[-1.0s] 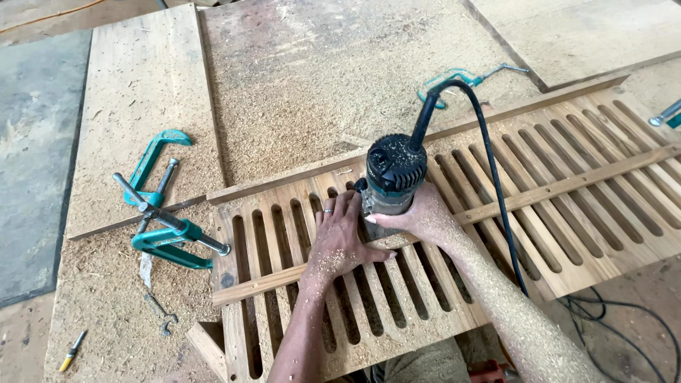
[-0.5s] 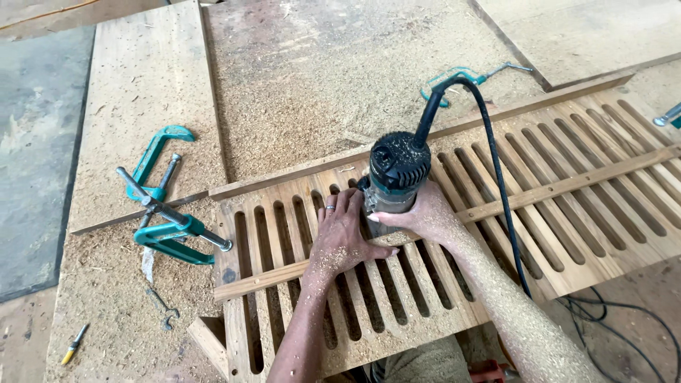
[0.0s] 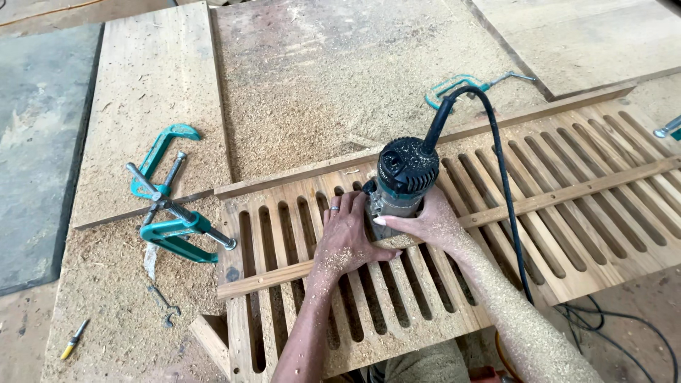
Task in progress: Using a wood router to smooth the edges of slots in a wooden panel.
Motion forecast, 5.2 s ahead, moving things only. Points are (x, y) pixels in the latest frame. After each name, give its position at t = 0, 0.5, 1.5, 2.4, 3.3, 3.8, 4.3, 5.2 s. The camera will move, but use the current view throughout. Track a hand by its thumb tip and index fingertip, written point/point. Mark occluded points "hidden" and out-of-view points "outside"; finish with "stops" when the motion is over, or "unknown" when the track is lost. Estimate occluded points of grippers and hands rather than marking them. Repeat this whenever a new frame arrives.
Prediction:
black and teal corded trim router: (402, 184) (402, 184) (393, 167) (395, 172) (380, 143) (386, 144) (403, 171) (400, 176)
left hand: (395, 257)/(368, 198) (393, 257)/(367, 200) (396, 259)/(359, 189) (324, 207)/(329, 200) (366, 204)/(353, 176) (373, 203)/(359, 175) (375, 230)/(366, 206) (373, 267)/(365, 251)
right hand: (378, 223)/(390, 180) (374, 220)/(384, 183) (362, 206)/(379, 168) (364, 211)/(375, 178) (353, 184)/(364, 147) (365, 162)/(378, 132) (376, 197)/(389, 165) (376, 202)/(387, 171)

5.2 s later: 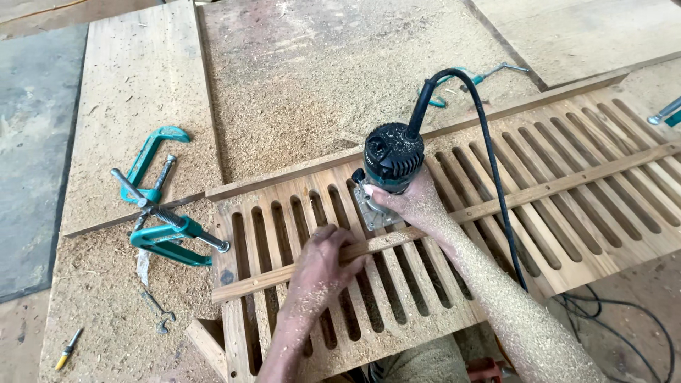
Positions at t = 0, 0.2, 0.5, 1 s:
black and teal corded trim router: (389, 170) (394, 176) (395, 179) (380, 155)
left hand: (365, 263)/(356, 247) (372, 265)/(351, 216) (383, 260)/(356, 197) (385, 259)/(352, 192)
right hand: (366, 197)/(377, 165) (369, 205)/(381, 169) (366, 206)/(378, 174) (350, 181)/(370, 145)

